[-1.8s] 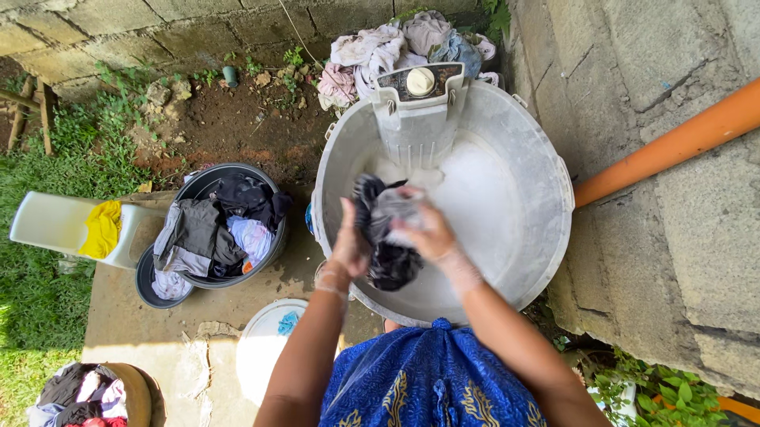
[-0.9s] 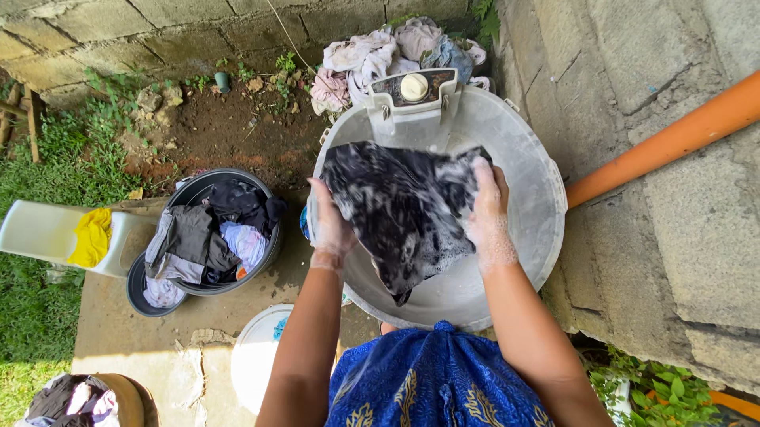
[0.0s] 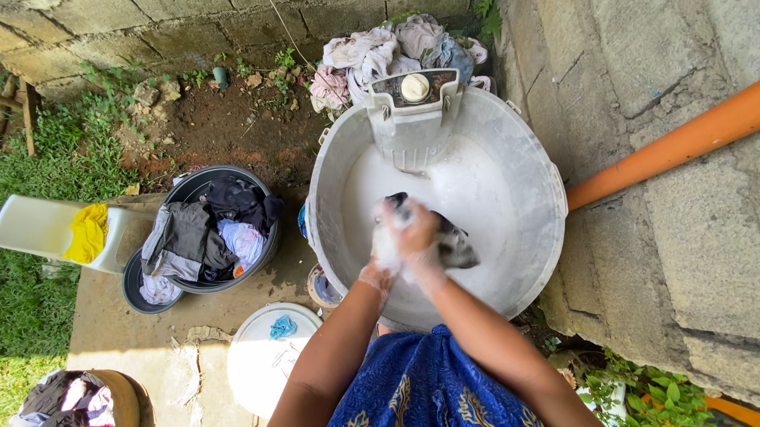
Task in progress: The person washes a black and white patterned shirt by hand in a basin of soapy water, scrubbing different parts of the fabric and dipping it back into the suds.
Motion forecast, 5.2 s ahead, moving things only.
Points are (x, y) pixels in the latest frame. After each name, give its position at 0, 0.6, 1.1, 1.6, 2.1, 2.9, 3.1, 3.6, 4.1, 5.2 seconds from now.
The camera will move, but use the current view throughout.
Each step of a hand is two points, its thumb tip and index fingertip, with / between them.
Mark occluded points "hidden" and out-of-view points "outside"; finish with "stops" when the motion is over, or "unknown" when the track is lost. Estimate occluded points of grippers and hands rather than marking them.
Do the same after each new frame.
black and white patterned shirt: (425, 234) (412, 207) (411, 222) (396, 230) (412, 198) (399, 222) (415, 237) (410, 230) (410, 226) (414, 231)
left hand: (387, 208)/(407, 209) (388, 185)/(419, 192) (388, 195)/(403, 198) (415, 225)/(416, 216) (444, 268)/(436, 233) (338, 199)/(369, 207) (394, 205)/(402, 211) (387, 183)/(416, 193) (338, 189)/(409, 208) (372, 192)/(396, 204)
right hand: (391, 206)/(399, 208) (416, 216)/(431, 200) (407, 207)/(402, 203) (416, 187)/(414, 193) (412, 144)/(422, 142) (439, 226)/(439, 199) (376, 235)/(388, 224) (438, 185)/(438, 197) (416, 270)/(422, 238) (439, 190)/(442, 204)

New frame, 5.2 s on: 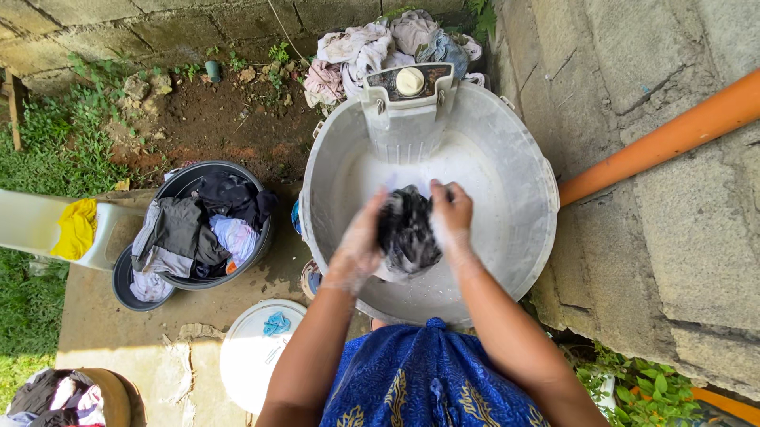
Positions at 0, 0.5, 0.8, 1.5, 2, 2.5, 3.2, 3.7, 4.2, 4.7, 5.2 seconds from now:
black and white patterned shirt: (407, 230) (379, 227) (377, 236) (399, 230) (395, 213) (387, 217) (428, 233) (410, 217) (407, 232) (415, 212) (306, 210)
left hand: (365, 191)/(390, 204) (299, 195)/(317, 201) (316, 211)/(335, 216) (397, 192)/(397, 202) (351, 212)/(369, 208) (346, 202)/(374, 209) (419, 222)/(407, 203) (388, 192)/(405, 188) (429, 201)/(426, 194) (378, 192)/(400, 198) (306, 221)/(288, 229)
right hand: (432, 190)/(435, 203) (409, 244)/(420, 218) (395, 233)/(386, 205) (419, 223)/(431, 216) (391, 225)/(398, 197) (404, 210)/(389, 202) (442, 212)/(421, 211) (393, 226)/(387, 202) (407, 289)/(376, 259) (427, 186)/(425, 176) (325, 219)/(316, 211)

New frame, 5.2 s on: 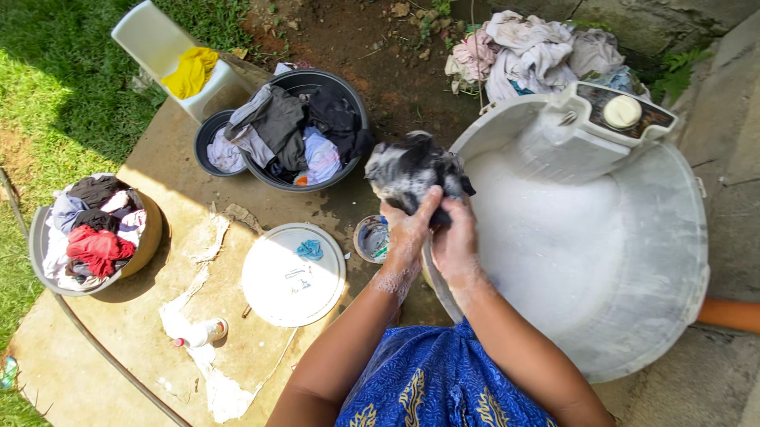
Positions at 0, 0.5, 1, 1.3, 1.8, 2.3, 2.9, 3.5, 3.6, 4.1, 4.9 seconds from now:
black and white patterned shirt: (416, 174) (286, 109) (328, 115) stops
black and gray patterned garment: hidden hidden hidden hidden hidden hidden (582, 237) (552, 244) (530, 245) (514, 265) (537, 265)
left hand: (435, 194)/(404, 188) (301, 113)/(266, 114) (388, 140)/(372, 131) (475, 171)/(475, 151) (485, 214)/(482, 197) (477, 240)/(473, 227) (513, 213)/(520, 198) (524, 210)/(513, 209) (531, 223)/(526, 231) (499, 254)/(488, 219) (497, 214)/(535, 238)
right hand: (449, 202)/(442, 188) (440, 190)/(435, 186) (501, 246)/(496, 242) (516, 269)/(521, 267) (497, 301)/(505, 297) (490, 270)/(496, 267) (641, 250)/(648, 242) (619, 256)/(638, 246) (565, 260)/(562, 256) (540, 248)/(536, 249) (558, 297)/(582, 274)

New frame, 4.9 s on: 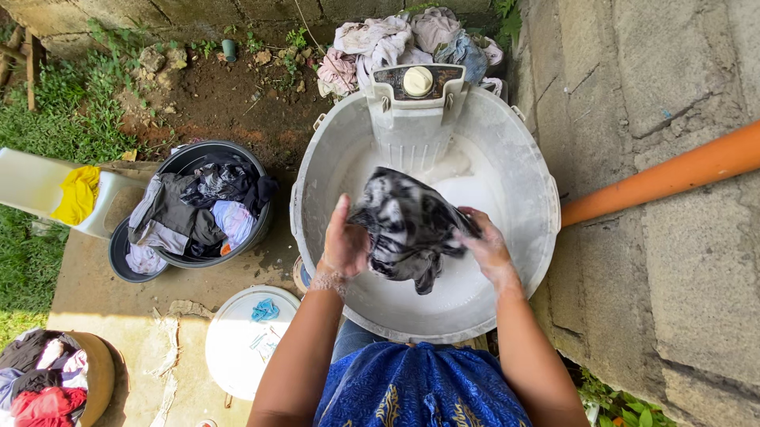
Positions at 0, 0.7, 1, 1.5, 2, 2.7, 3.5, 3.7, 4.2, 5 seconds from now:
black and gray patterned garment: (410, 225) (411, 233) (396, 223) (395, 271) (409, 245) (412, 223) (418, 223) (419, 212) (437, 256) (422, 227)
left hand: (344, 200)/(392, 204) (391, 213)/(413, 220) (385, 208)/(402, 221) (392, 247)/(401, 245) (395, 218)/(406, 221) (381, 201)/(388, 194) (381, 205)/(397, 199) (345, 224)/(354, 216) (433, 231)/(429, 220) (407, 221)/(412, 220)
right hand: (446, 243)/(458, 213) (397, 223)/(399, 228) (404, 256)/(420, 221) (398, 237)/(387, 242) (433, 240)/(442, 217) (452, 215)/(441, 204) (464, 220)/(475, 215) (488, 197)/(484, 196) (419, 211)/(420, 190) (402, 204)/(416, 202)

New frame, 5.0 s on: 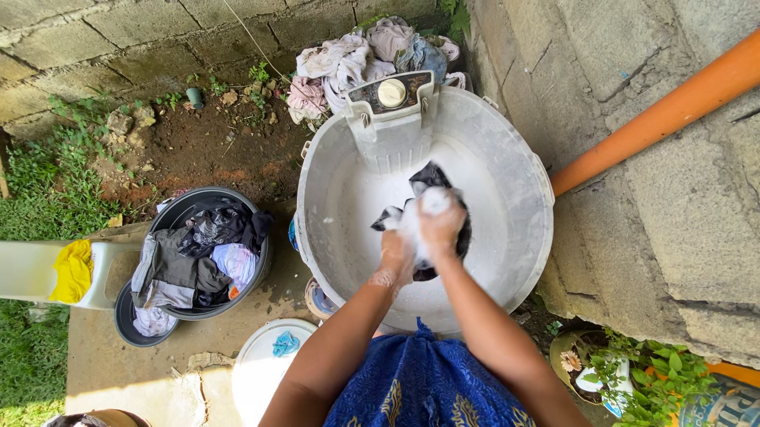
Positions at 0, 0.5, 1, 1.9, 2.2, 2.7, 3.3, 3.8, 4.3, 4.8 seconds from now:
black and gray patterned garment: (430, 223) (421, 238) (406, 226) (402, 227) (415, 205) (411, 272) (391, 260) (419, 200) (403, 219) (406, 221)
left hand: (414, 220)/(418, 219) (363, 181)/(402, 199) (341, 181)/(400, 191) (396, 197)/(410, 209) (371, 199)/(374, 212) (412, 281)/(399, 290) (399, 270)/(390, 282) (420, 201)/(400, 224) (400, 204)/(420, 203) (397, 196)/(416, 207)
right hand: (407, 205)/(420, 199) (463, 180)/(465, 192) (420, 257)/(420, 230) (394, 220)/(402, 233) (467, 193)/(479, 192) (437, 293)/(438, 284) (410, 278)/(406, 261) (418, 219)/(405, 184) (386, 227)/(390, 207) (412, 224)/(425, 210)

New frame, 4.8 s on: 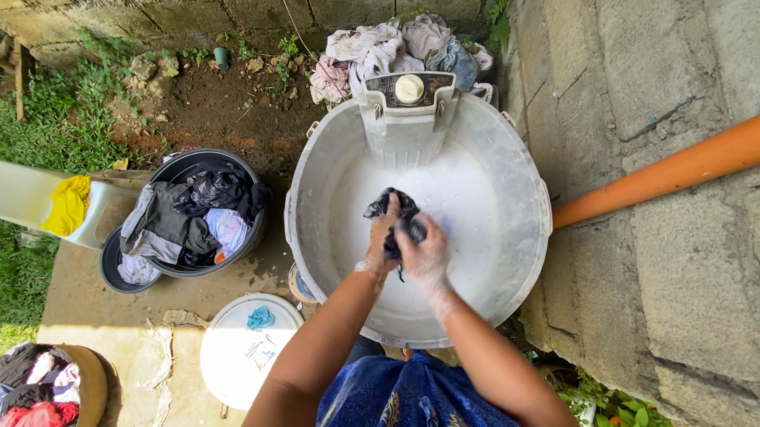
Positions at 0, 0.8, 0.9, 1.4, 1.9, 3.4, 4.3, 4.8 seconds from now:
black and gray patterned garment: (398, 223) (390, 200) (396, 202) (396, 218) (412, 233) (432, 245) (387, 228) (403, 236)
left hand: (393, 195)/(410, 210) (412, 259)/(388, 219) (397, 247)/(378, 224) (355, 165)/(378, 177) (396, 211)/(418, 213) (402, 228)/(417, 226) (341, 180)/(363, 192) (374, 211)/(401, 208)
right hand: (402, 227)/(418, 215) (425, 183)/(427, 159) (425, 180)/(429, 153) (412, 233)/(426, 218) (412, 199)/(414, 198) (413, 195)/(416, 203) (399, 256)/(417, 225) (373, 216)/(386, 208)

